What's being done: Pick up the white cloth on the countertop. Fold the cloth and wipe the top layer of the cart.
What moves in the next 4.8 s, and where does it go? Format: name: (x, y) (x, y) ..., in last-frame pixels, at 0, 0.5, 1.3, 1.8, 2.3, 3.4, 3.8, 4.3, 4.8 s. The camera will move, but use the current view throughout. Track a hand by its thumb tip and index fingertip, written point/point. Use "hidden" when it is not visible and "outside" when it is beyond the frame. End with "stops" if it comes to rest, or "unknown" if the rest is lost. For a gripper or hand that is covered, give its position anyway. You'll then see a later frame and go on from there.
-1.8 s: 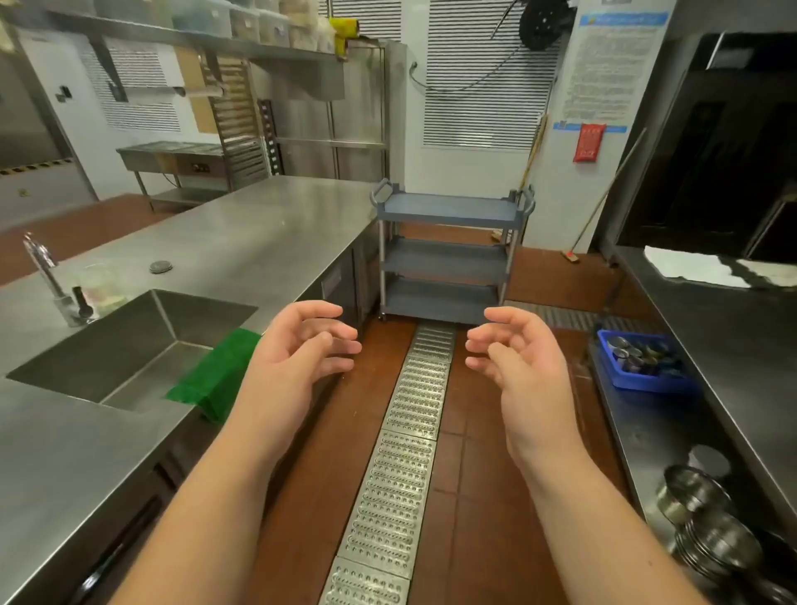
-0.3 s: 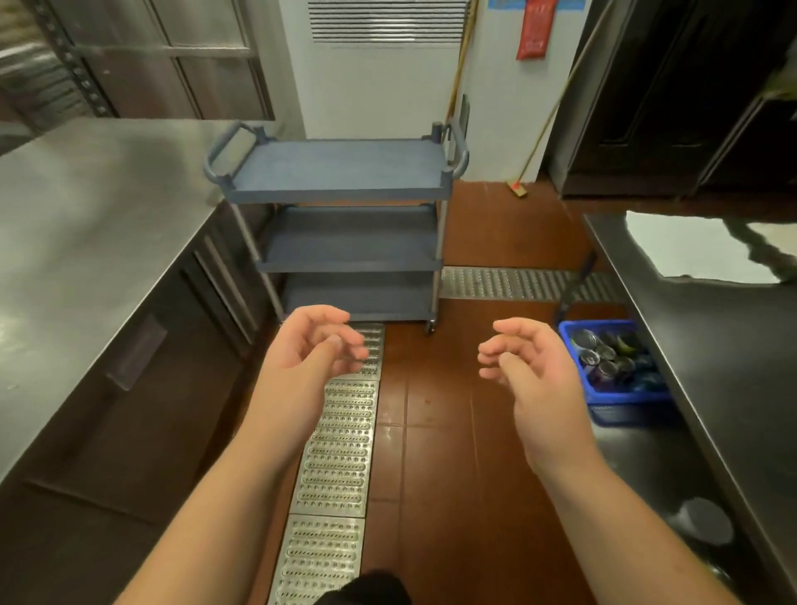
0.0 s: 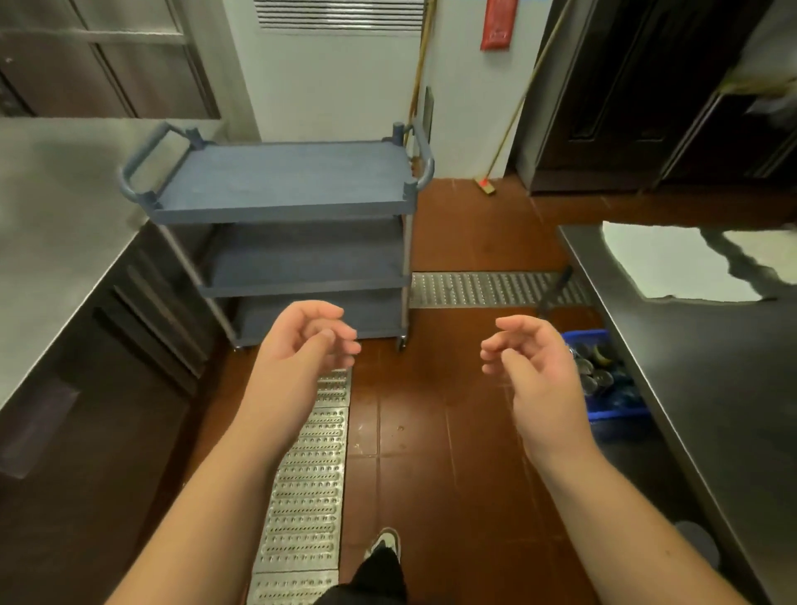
white cloth with a dark tag: (673, 262) (673, 262) (673, 262) (666, 258) (667, 242) (540, 196) (430, 236) (287, 318) (247, 255)
left hand: (325, 334)/(342, 317) (521, 221)/(538, 213) (609, 195)/(619, 192) (617, 214)/(623, 208) (626, 198)/(629, 193) (521, 174)/(516, 160) (455, 260)/(430, 233) (279, 272)/(275, 263) (247, 203)/(255, 197)
right hand: (506, 353)/(496, 325) (630, 272)/(629, 250) (683, 256)/(682, 240) (682, 279)/(695, 284) (687, 251)/(700, 252) (558, 189)/(559, 167) (425, 250)/(414, 238) (329, 291)/(320, 278) (263, 262)/(246, 228)

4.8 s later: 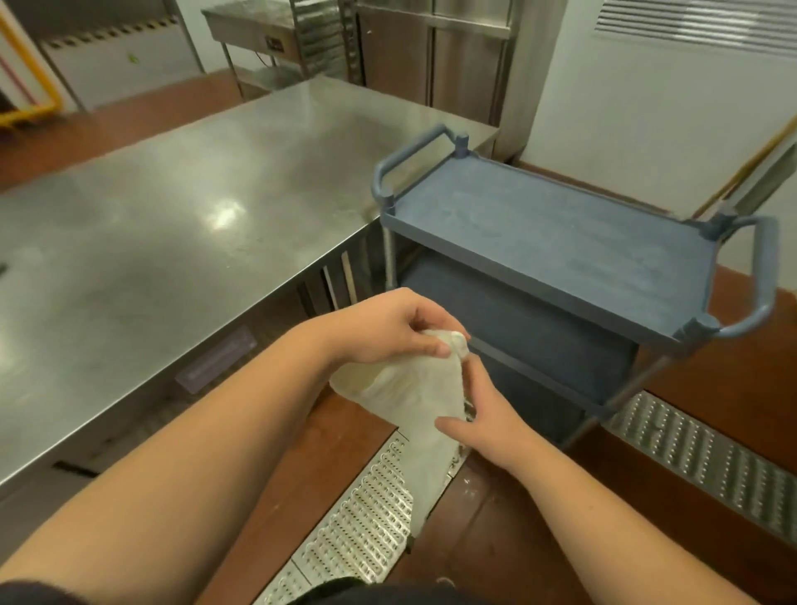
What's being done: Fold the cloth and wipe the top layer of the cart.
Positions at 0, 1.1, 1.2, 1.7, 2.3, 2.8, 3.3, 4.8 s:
white cloth with a dark tag: (417, 399) (483, 209) (499, 199) (553, 166) (523, 152) (545, 174) (552, 150) (559, 160)
left hand: (452, 346)/(469, 336) (465, 211)/(476, 209) (480, 195)/(490, 194) (537, 146)/(537, 154) (513, 134)/(516, 135) (499, 170)/(511, 158) (502, 167)/(515, 167) (535, 146)/(549, 149)
right hand: (431, 418)/(438, 355) (503, 221)/(516, 195) (522, 215)/(531, 187) (567, 197)/(586, 185) (558, 164)/(555, 158) (583, 164)/(581, 165) (589, 148)/(589, 141) (597, 183)/(585, 166)

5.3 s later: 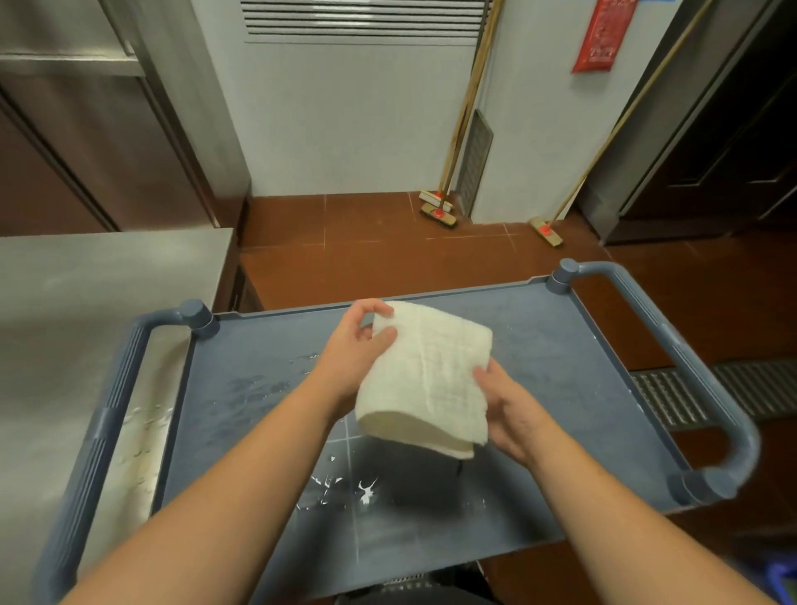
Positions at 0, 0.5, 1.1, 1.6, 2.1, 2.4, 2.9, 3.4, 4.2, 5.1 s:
white cloth with a dark tag: (426, 378) (414, 388) (465, 365) (549, 333) (566, 282) (535, 288) (444, 301) (296, 324) (383, 334) (562, 324)
left hand: (395, 328)/(394, 316) (386, 419)/(395, 351) (425, 381)/(425, 364) (540, 358)/(523, 347) (452, 318)/(451, 304) (425, 336)/(428, 324) (346, 346)/(350, 332) (220, 391)/(224, 370) (319, 379)/(323, 359) (450, 353)/(460, 337)
right hand: (457, 367)/(452, 346) (442, 402)/(456, 346) (487, 381)/(510, 362) (552, 328)/(528, 339) (562, 288)/(579, 270) (535, 298)/(540, 280) (444, 310)/(453, 292) (296, 334)/(308, 311) (390, 328)/(387, 315) (565, 329)/(563, 307)

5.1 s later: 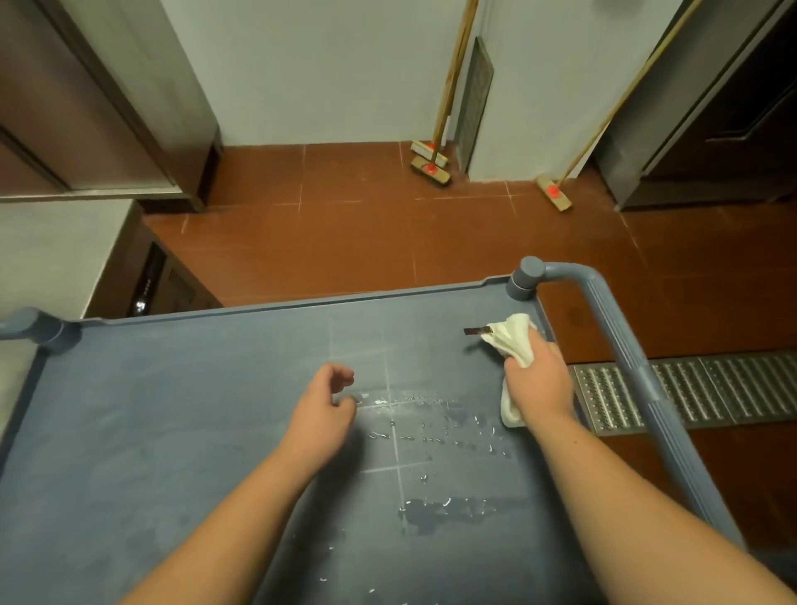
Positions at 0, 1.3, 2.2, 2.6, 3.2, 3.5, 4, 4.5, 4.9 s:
white cloth with a dark tag: (513, 352) (79, 416) (554, 395) (441, 401) (52, 444) outside outside (226, 503) (475, 482)
left hand: (344, 397)/(355, 379) outside (387, 423)/(395, 401) (253, 456)/(259, 432) outside outside outside (74, 563)/(74, 539) (333, 526)/(343, 506)
right hand: (516, 360)/(518, 328) (82, 420)/(93, 379) (569, 399)/(570, 362) (447, 415)/(447, 373) (51, 458)/(73, 407) outside/(4, 433) outside/(1, 499) (239, 505)/(240, 457) (496, 482)/(486, 440)

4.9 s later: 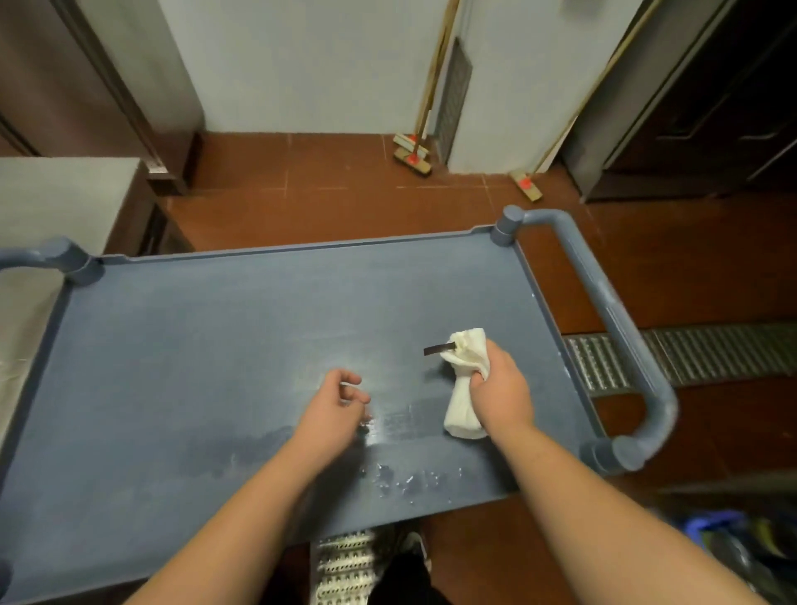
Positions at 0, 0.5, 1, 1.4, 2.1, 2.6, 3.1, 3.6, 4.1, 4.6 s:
white cloth with a dark tag: (466, 378) (533, 361) (518, 352) (441, 363) (67, 441) (98, 440) (439, 382) (478, 376) (239, 405) (19, 465)
left hand: (351, 406)/(360, 385) (381, 391)/(388, 375) (383, 397)/(392, 379) (314, 410)/(324, 388) outside (28, 496)/(30, 472) (348, 424)/(358, 401) (328, 424)/(336, 405) (74, 500)/(85, 472) outside
right hand: (483, 375)/(474, 345) (546, 379)/(552, 338) (533, 365)/(533, 324) (451, 383)/(452, 338) (76, 469)/(85, 408) (131, 466)/(98, 408) (462, 401)/(446, 350) (497, 406)/(486, 352) (253, 436)/(248, 378) (46, 489)/(32, 424)

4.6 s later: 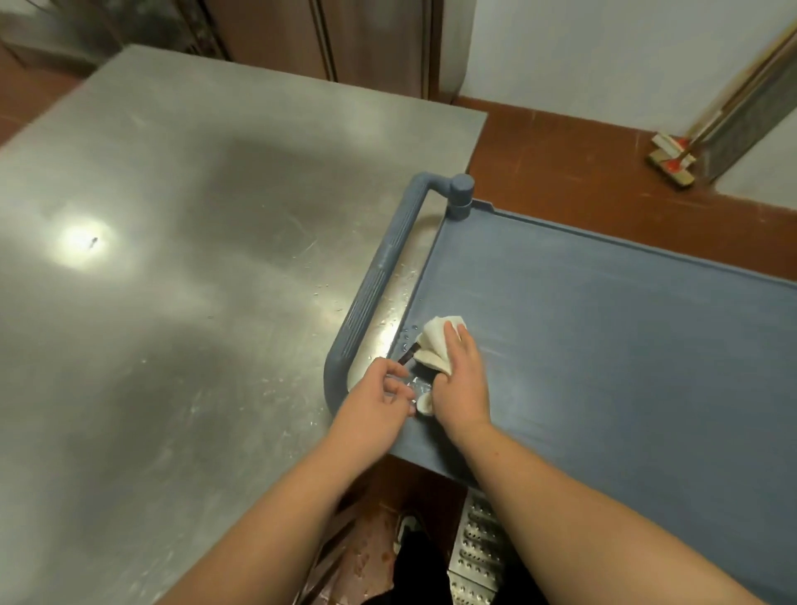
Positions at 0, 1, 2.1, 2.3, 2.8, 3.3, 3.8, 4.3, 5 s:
white cloth with a dark tag: (433, 353) outside (538, 433) (449, 406) (559, 448) outside outside (608, 461) (574, 447)
left hand: (398, 400)/(410, 381) outside (451, 432)/(464, 418) (398, 435)/(407, 416) (511, 457)/(534, 442) outside outside (528, 454)/(538, 442) (525, 431)/(515, 424)
right hand: (449, 381)/(447, 325) outside (556, 468)/(559, 406) (468, 439)/(463, 377) (582, 476)/(566, 417) outside outside (634, 499)/(622, 434) (587, 446)/(560, 430)

